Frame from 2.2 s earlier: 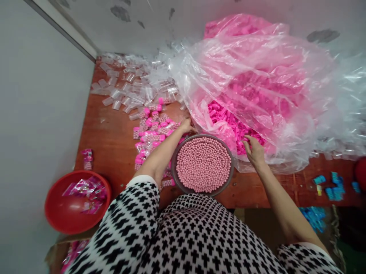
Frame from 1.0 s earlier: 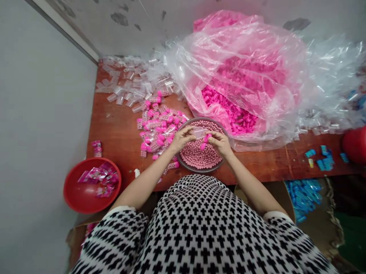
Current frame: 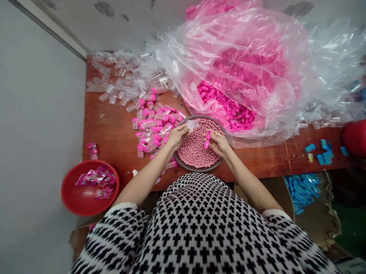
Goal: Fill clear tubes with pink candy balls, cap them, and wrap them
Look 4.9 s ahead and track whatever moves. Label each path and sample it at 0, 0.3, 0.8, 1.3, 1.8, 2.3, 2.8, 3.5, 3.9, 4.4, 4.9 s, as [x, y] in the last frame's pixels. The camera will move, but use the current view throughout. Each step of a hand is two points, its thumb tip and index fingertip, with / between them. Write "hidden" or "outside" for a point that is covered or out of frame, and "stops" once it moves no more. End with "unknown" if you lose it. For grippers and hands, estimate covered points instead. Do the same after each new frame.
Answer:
clear plastic tube: [192, 125] [196, 130] [195, 137] [195, 143] [202, 145] [203, 146] [203, 150] [201, 146] [205, 151] stops
pink flip-top cap: [207, 140] [201, 136] [221, 144] [222, 147] [223, 148] [216, 146] [208, 149] [209, 144] [212, 150] stops
left hand: [191, 127]/[190, 125] [193, 132]/[192, 130] [203, 147]/[205, 146] [195, 145]/[196, 144] [202, 149]/[204, 147] [202, 148]/[204, 144] [206, 152]/[209, 149] [204, 146]/[206, 140] [207, 151]/[210, 147] [206, 149]/[209, 144] [208, 149]/[210, 144]
right hand: [210, 134]/[207, 131] [206, 130]/[206, 129] [225, 140]/[224, 137] [227, 142]/[226, 139] [227, 143]/[226, 140] [217, 144]/[216, 139] [209, 152]/[206, 148] [219, 151]/[216, 141] [216, 147]/[208, 147] [212, 140]/[205, 143] [214, 138]/[204, 144]

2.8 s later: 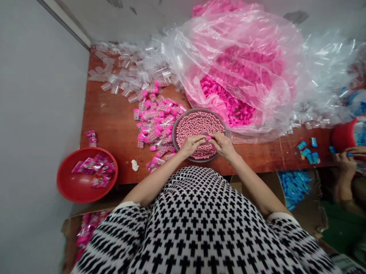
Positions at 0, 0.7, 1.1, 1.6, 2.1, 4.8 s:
left hand: [206, 141]/[209, 139] [205, 134]/[207, 130] [207, 139]/[210, 137] [207, 137]/[210, 133] [209, 136]/[211, 133] [206, 132]/[206, 129]
right hand: [209, 140]/[206, 137] [219, 138]/[216, 131] [217, 134]/[209, 135] [212, 129]/[206, 132] [215, 127]/[205, 132] [226, 125]/[226, 122]

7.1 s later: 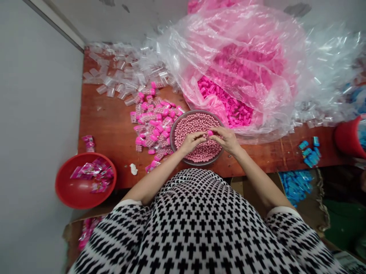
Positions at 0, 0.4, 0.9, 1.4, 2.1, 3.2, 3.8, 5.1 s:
clear plastic tube: [204, 137] [202, 137] [203, 136] [204, 138] [203, 137] [194, 143] hidden hidden
pink flip-top cap: [210, 133] [206, 138] [207, 133] [208, 137] [208, 135] [199, 139] hidden hidden
left hand: [206, 140]/[208, 134] [204, 138]/[207, 133] [206, 138]/[208, 133] [207, 138]/[210, 136] [206, 137]/[208, 135] [195, 140]/[198, 138] [162, 96]/[164, 97] [194, 128]/[194, 127]
right hand: [210, 137]/[208, 131] [206, 143]/[202, 137] [207, 136]/[206, 130] [207, 140]/[207, 140] [206, 139]/[206, 137] [198, 133]/[191, 139] [198, 131]/[197, 133] [199, 132]/[199, 131]

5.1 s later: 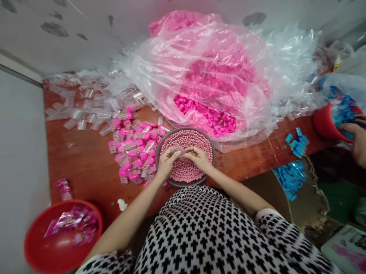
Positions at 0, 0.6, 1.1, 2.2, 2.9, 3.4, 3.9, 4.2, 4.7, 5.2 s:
clear plastic tube: [180, 152] [184, 150] [188, 148] [192, 161] [191, 165] [190, 167] [192, 162] [187, 161] [123, 149] hidden
pink flip-top cap: hidden hidden hidden [195, 154] [194, 159] [194, 162] [191, 153] [185, 152] [135, 145] hidden
left hand: [179, 151]/[179, 149] [191, 152]/[192, 153] [189, 151]/[190, 146] [191, 164]/[193, 158] [196, 166]/[197, 167] [191, 167]/[192, 164] [190, 161]/[190, 156] [186, 159]/[187, 157] [140, 154]/[141, 151] [163, 117]/[163, 116]
right hand: [185, 156]/[185, 152] [215, 117]/[214, 116] [212, 118]/[213, 116] [198, 161]/[195, 155] [197, 166]/[197, 163] [192, 169]/[186, 156] [188, 164]/[189, 146] [184, 163]/[185, 146] [183, 162]/[181, 147] [187, 156]/[184, 151]

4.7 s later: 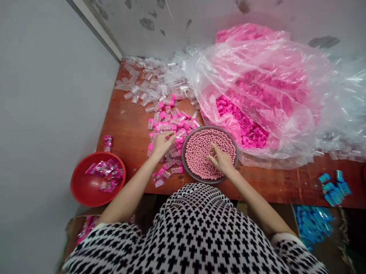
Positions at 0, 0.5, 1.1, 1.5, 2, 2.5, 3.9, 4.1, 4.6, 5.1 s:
clear plastic tube: hidden hidden [208, 139] [210, 152] [213, 148] [216, 145] [217, 156] [217, 157] [215, 154] [215, 162]
pink flip-top cap: hidden hidden hidden hidden hidden [250, 126] [221, 154] [221, 156] [221, 151] [221, 160]
left hand: [175, 136]/[176, 134] [199, 113]/[199, 112] [210, 143]/[209, 138] [210, 148]/[209, 147] [202, 148]/[203, 151] [218, 147]/[217, 144] [219, 159]/[222, 155] [218, 159]/[222, 156] [216, 153]/[218, 148] [217, 161]/[219, 157]
right hand: [207, 157]/[210, 142] [211, 153]/[210, 148] [212, 143]/[210, 140] [213, 155]/[211, 152] [247, 125]/[244, 123] [247, 126]/[249, 126] [222, 159]/[220, 152] [222, 160]/[219, 156] [224, 159]/[222, 149] [224, 158]/[217, 159]

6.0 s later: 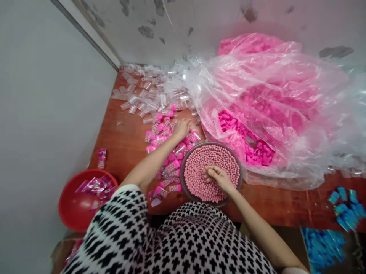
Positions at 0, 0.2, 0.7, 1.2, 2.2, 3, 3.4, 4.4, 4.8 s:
clear plastic tube: hidden hidden [197, 131] [209, 163] [220, 168] [222, 180] [223, 180] [221, 181] [212, 178]
pink flip-top cap: hidden hidden hidden hidden hidden [227, 177] [227, 175] [222, 172] [213, 170]
left hand: [190, 124]/[192, 123] [195, 115]/[197, 112] [197, 134]/[196, 133] [206, 164]/[204, 164] [222, 171]/[221, 166] [225, 186]/[227, 180] [226, 184]/[225, 183] [221, 181]/[222, 178] [212, 176]/[214, 178]
right hand: [209, 170]/[206, 169] [210, 168]/[207, 169] [213, 153]/[215, 143] [217, 169]/[215, 163] [256, 152]/[255, 151] [232, 186]/[228, 181] [231, 184]/[226, 180] [216, 183]/[223, 168] [208, 182]/[213, 164]

